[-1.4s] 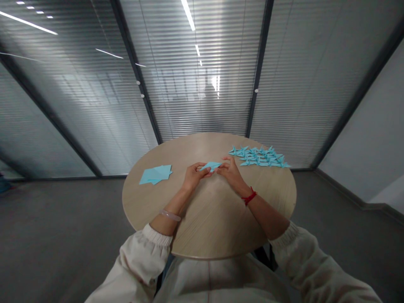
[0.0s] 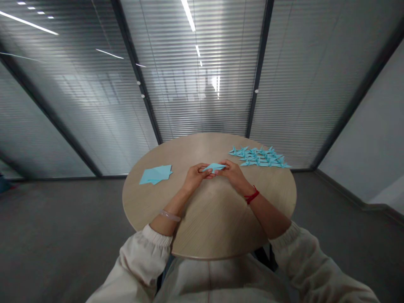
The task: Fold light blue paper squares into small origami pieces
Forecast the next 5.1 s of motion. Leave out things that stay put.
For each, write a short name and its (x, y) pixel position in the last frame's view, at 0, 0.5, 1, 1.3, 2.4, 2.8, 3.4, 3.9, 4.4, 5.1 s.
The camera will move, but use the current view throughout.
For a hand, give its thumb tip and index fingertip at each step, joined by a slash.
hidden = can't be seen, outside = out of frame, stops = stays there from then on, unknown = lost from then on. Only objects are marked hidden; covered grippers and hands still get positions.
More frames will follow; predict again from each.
partly folded light blue origami paper: (214, 167) (215, 168) (213, 167) (213, 167) (215, 171) (216, 174) stops
left hand: (215, 171)/(212, 168) (216, 173)/(212, 168) (213, 171)/(210, 166) (211, 169)/(210, 164) (216, 174)/(218, 170) (216, 174)/(217, 175) (216, 174)/(215, 178) (214, 176)/(213, 180) (211, 177)/(212, 181) (215, 174)/(214, 177)
right hand: (215, 172)/(218, 167) (214, 173)/(218, 167) (217, 170)/(218, 165) (218, 169)/(218, 164) (216, 169)/(213, 166) (215, 170)/(213, 170) (216, 170)/(214, 172) stops

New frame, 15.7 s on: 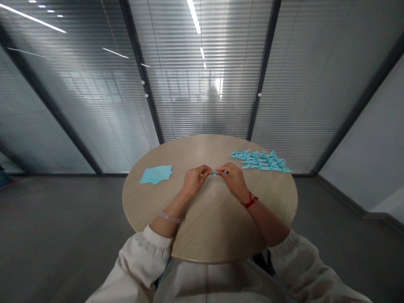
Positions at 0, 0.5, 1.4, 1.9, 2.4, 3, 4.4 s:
left hand: (211, 172)/(212, 173) (213, 171)/(212, 169) (213, 171)/(209, 164) (214, 176)/(211, 166) (214, 177)/(214, 166) (216, 175)/(215, 176) (213, 170)/(213, 170)
right hand: (216, 172)/(215, 173) (217, 171)/(217, 174) (215, 176)/(219, 163) (216, 176)/(219, 167) (217, 175)/(218, 167) (216, 173)/(213, 174) (216, 173)/(213, 169)

